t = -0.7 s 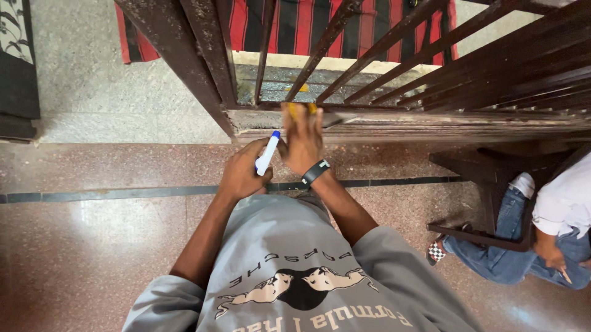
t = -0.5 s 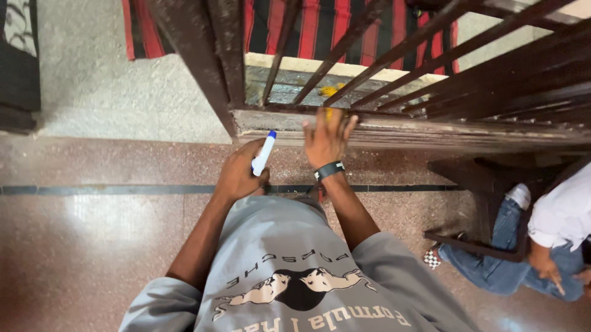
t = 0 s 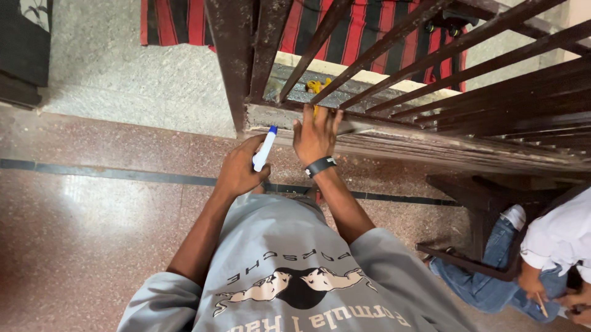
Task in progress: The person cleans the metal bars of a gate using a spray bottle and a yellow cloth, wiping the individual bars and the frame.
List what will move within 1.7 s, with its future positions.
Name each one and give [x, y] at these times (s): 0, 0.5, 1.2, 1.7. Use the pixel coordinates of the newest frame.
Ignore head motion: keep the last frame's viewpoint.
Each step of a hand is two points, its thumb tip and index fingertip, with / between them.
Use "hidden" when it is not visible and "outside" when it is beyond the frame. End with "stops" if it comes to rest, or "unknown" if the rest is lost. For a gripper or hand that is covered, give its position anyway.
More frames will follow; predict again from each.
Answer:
yellow cloth: [319, 92] [305, 99] [291, 93] [294, 98]
right hand: [293, 124]/[305, 101] [307, 122]/[300, 106] [297, 116]/[289, 87] [297, 109]/[296, 93]

